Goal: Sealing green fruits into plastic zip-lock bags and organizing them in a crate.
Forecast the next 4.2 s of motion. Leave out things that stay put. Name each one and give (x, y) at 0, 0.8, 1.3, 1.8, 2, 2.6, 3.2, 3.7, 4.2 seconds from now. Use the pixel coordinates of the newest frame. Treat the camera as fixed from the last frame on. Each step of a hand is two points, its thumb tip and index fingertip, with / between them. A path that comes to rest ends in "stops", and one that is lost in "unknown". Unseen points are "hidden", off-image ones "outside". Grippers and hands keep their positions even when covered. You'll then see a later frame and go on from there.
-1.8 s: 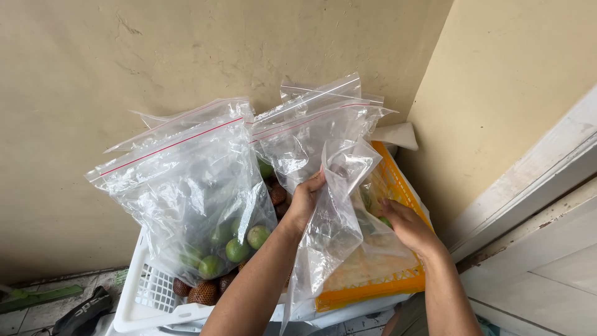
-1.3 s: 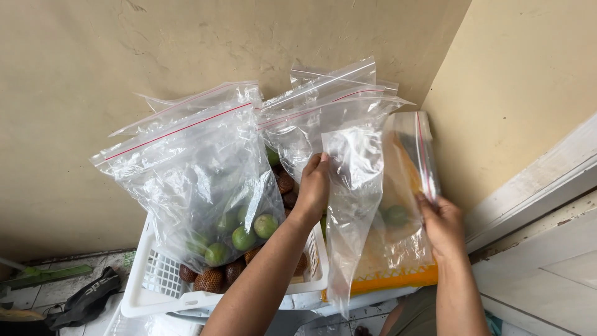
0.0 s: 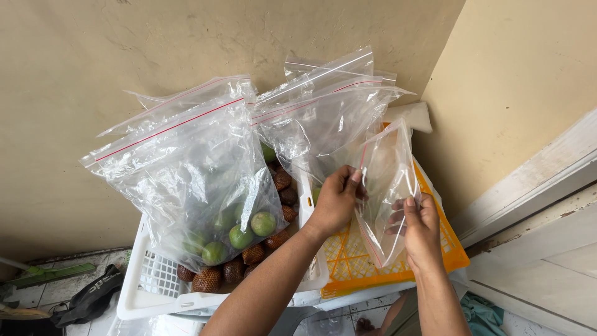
clear zip-lock bag with red seal: (381, 191) (405, 183) (404, 189) (383, 207) (382, 213) (381, 217) (393, 214) (386, 222) (374, 235)
left hand: (357, 172)/(367, 184) (355, 198)/(382, 189) (320, 179)/(312, 187) (315, 203)/(307, 205) (306, 190)/(310, 193) (290, 187)/(301, 207) (318, 203)/(332, 209) (315, 213)/(319, 213) (305, 201)/(301, 209)
right hand: (412, 198)/(405, 199) (460, 190)/(459, 180) (486, 187)/(499, 182) (451, 217)/(443, 219) (452, 225)/(445, 246) (438, 222)/(450, 219) (463, 197)/(467, 185) (465, 216)/(455, 213) (455, 237)/(437, 245)

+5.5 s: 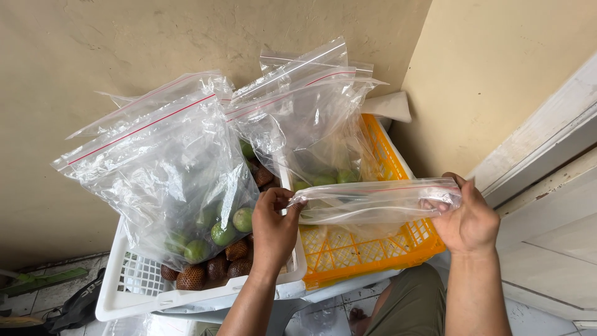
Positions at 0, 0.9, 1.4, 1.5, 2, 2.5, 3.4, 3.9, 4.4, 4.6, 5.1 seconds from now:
clear zip-lock bag with red seal: (373, 203) (348, 216) (353, 217) (342, 210) (354, 214) (349, 216) (347, 202) (360, 209) (354, 214) (360, 207) (353, 214)
left hand: (302, 200)/(295, 198) (266, 184)/(277, 187) (269, 196)/(268, 200) (262, 196)/(263, 198) (269, 200)/(266, 204) (271, 198)/(269, 196) (278, 188)/(276, 189) (299, 212)/(298, 217) (294, 220)/(291, 212) (300, 212)/(295, 215) (290, 219)/(298, 203)
right hand: (469, 182)/(445, 191) (418, 220)/(406, 216) (429, 213)/(411, 203) (413, 206)/(400, 196) (434, 207)/(414, 192) (415, 212)/(401, 200) (403, 206)/(417, 191) (419, 181)/(420, 182) (422, 232)/(417, 215) (409, 204)/(428, 200) (419, 198)/(412, 187)

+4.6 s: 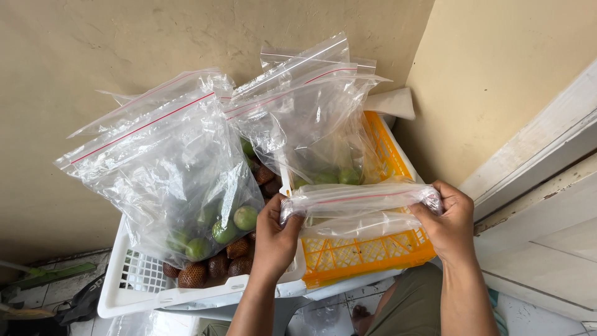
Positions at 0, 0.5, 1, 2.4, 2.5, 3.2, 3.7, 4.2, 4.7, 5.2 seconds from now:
clear zip-lock bag with red seal: (359, 208) (353, 215) (343, 231) (364, 212) (360, 212) (346, 228) (361, 224) (355, 226) (355, 234) (360, 239)
left hand: (298, 213)/(293, 217) (288, 221)/(297, 204) (261, 223)/(261, 216) (314, 221)/(310, 206) (317, 225)/(315, 207) (312, 232)/(319, 208) (330, 231)/(334, 228) (346, 259)/(330, 255) (343, 254)/(336, 246) (336, 230)/(336, 232)
right hand: (409, 206)/(429, 202) (420, 200)/(413, 188) (429, 245)/(415, 214) (401, 207)/(419, 170) (387, 215)/(379, 207) (380, 261)/(367, 208) (386, 232)/(391, 226) (354, 258)/(356, 234) (353, 239)/(352, 234) (357, 213)/(351, 213)

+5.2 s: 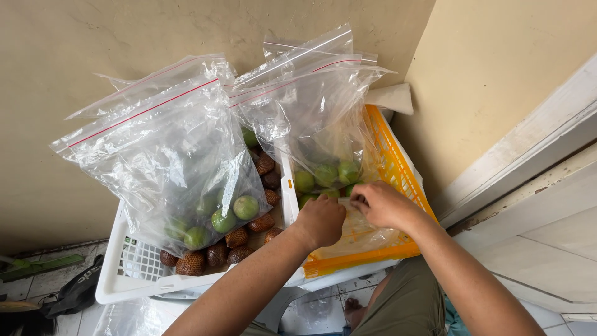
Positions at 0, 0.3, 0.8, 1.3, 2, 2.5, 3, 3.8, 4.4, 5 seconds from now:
clear zip-lock bag with red seal: (359, 229) (355, 228) (358, 230) (356, 228) (348, 234) (351, 231) (350, 230) (349, 235) (355, 229) (349, 234)
zip-lock bag of green fruits: (319, 129) (319, 129) (319, 129) (319, 129) (319, 129) (319, 129) (319, 129) (319, 129) (319, 129) (335, 141)
round green fruit: hidden hidden hidden (362, 190) (339, 228) stops
round green fruit: (352, 190) (352, 190) (352, 190) (352, 190) (352, 190) (351, 193) (356, 186) (348, 221) (361, 222) (361, 222)
left hand: (335, 220)/(335, 223) (338, 205)/(346, 201) (352, 214)/(352, 204) (335, 221)/(334, 221) (335, 225)/(335, 232) (341, 216)/(338, 199) (350, 218)/(342, 195) (329, 223)/(339, 214) (333, 214)/(343, 206) (327, 201)/(336, 175)
right hand: (357, 203)/(351, 204) (380, 194)/(374, 187) (382, 202)/(378, 187) (353, 200)/(364, 185) (367, 210)/(374, 211) (356, 190)/(363, 191) (349, 192)/(364, 175) (335, 233)/(339, 220) (360, 205)/(357, 203) (347, 213)/(345, 206)

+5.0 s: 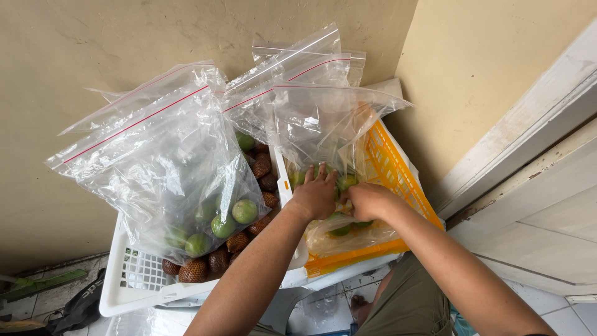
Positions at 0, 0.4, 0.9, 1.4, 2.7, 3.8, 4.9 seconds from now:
clear zip-lock bag with red seal: (350, 231) (352, 231) (352, 231) (352, 231) (355, 228) (349, 228) (357, 211)
round green fruit: hidden hidden hidden hidden (335, 195) (338, 191) (372, 206)
left hand: (326, 200)/(333, 173) (326, 189)/(326, 179) (327, 211)/(321, 219) (327, 209)/(321, 210) (326, 211)/(323, 218) (328, 212)/(337, 217) (325, 210)/(342, 210)
right hand: (347, 211)/(344, 204) (351, 202)/(335, 166) (344, 205)/(327, 187) (349, 211)/(336, 191) (343, 195)/(344, 198) (336, 212)/(344, 189) (384, 216)/(371, 199)

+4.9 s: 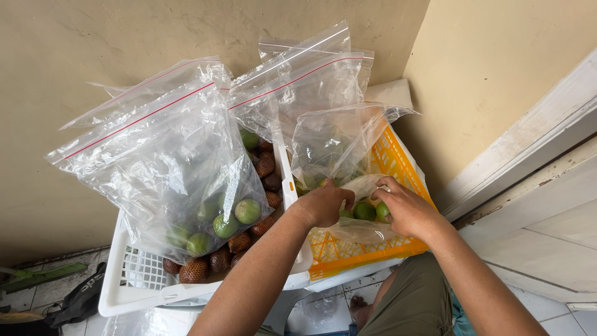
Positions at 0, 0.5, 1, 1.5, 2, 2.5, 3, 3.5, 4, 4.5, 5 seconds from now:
clear zip-lock bag with red seal: (364, 215) (361, 217) (365, 216) (371, 207) (383, 198) (379, 196) (380, 199) (381, 200) (368, 214) stops
round green fruit: hidden hidden hidden hidden hidden hidden hidden (322, 228) (365, 182) (376, 203) (384, 212)
left hand: (330, 211)/(347, 212) (330, 219)/(336, 207) (329, 213)/(341, 200) (341, 208)/(354, 181) (326, 209)/(326, 206) (323, 213)/(318, 210) (323, 210)/(321, 204) (330, 228)/(328, 211) (354, 177)/(347, 184) (348, 214)/(339, 209) (328, 216)/(345, 203)
right hand: (390, 219)/(378, 201) (377, 222)/(374, 195) (399, 214)/(375, 185) (396, 206)/(386, 191) (344, 221)/(340, 211) (345, 220)/(341, 206) (344, 223)/(341, 210) (348, 224)/(341, 205) (354, 198)/(365, 164) (385, 218)/(373, 193) (399, 206)/(410, 170)

